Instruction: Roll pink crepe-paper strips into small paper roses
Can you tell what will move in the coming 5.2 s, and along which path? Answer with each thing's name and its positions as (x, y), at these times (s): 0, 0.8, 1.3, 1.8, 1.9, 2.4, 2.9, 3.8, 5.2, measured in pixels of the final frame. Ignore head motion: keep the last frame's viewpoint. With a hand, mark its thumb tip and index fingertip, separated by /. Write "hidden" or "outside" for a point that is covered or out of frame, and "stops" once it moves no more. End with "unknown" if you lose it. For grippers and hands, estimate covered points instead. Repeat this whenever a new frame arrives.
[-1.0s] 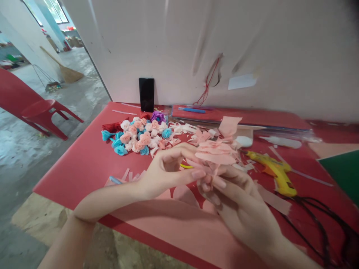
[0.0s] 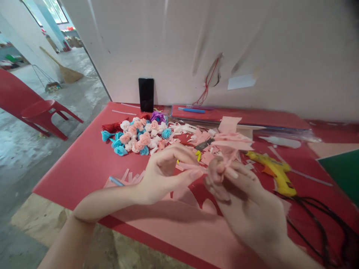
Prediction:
pink crepe-paper rose: (216, 158) (218, 157) (202, 159) (204, 163) (203, 163) (204, 165) (205, 166) (207, 163) (205, 160)
left hand: (205, 173)/(200, 174) (203, 164)/(209, 169) (204, 173)/(201, 176) (205, 177)/(205, 181) (205, 176)/(204, 182) (201, 177)/(204, 187) (203, 173)/(200, 190) (207, 173)/(201, 189) (204, 171)/(205, 174)

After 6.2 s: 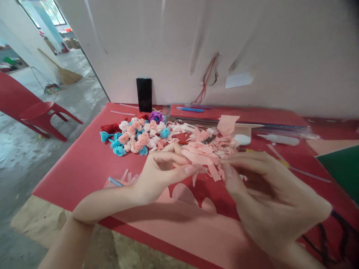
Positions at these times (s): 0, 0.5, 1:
left hand: (202, 166)/(197, 174) (199, 160)/(200, 174) (202, 164)/(206, 164)
right hand: (223, 163)/(223, 167) (197, 171)/(193, 177) (198, 168)/(200, 188)

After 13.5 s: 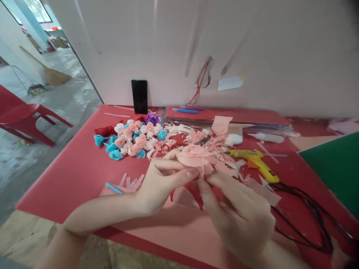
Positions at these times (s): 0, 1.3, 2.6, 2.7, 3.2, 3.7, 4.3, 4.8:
pink crepe-paper rose: (196, 158) (204, 163) (192, 159) (202, 156) (200, 154) (191, 144) (194, 145) (195, 145)
left hand: (201, 169)/(202, 178) (208, 181)/(204, 198) (205, 173)/(194, 169) (206, 174)/(198, 167) (201, 167)/(198, 178) (195, 155)/(193, 166) (199, 155)/(195, 169) (200, 157)/(195, 173)
right hand: (201, 175)/(200, 191) (198, 177)/(204, 218) (198, 172)/(192, 182) (200, 170)/(195, 184) (197, 172)/(192, 184) (236, 154)/(234, 181) (221, 159)/(213, 169) (246, 161)/(235, 170)

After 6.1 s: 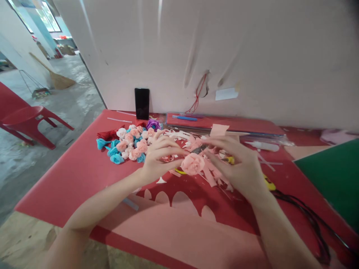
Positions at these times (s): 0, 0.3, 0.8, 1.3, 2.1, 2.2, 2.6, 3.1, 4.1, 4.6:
pink crepe-paper rose: (193, 164) (200, 165) (198, 162) (199, 165) (202, 170) (202, 171) (201, 173) (196, 160) (127, 140) (133, 135)
left hand: (188, 158)/(189, 159) (198, 168)/(191, 166) (189, 167)/(197, 150) (191, 161)/(191, 163) (188, 166)/(190, 171) (188, 168)/(189, 172) (188, 168)/(187, 175) (186, 154)/(192, 147) (135, 144)/(133, 146) (140, 138)/(140, 139)
right hand: (206, 150)/(200, 144) (195, 168)/(194, 162) (199, 162)/(198, 159) (202, 161)/(200, 162) (208, 163)/(206, 166) (207, 165)/(206, 167) (211, 168)/(201, 169) (202, 157)/(196, 155) (196, 156)/(192, 156) (201, 157)/(196, 158)

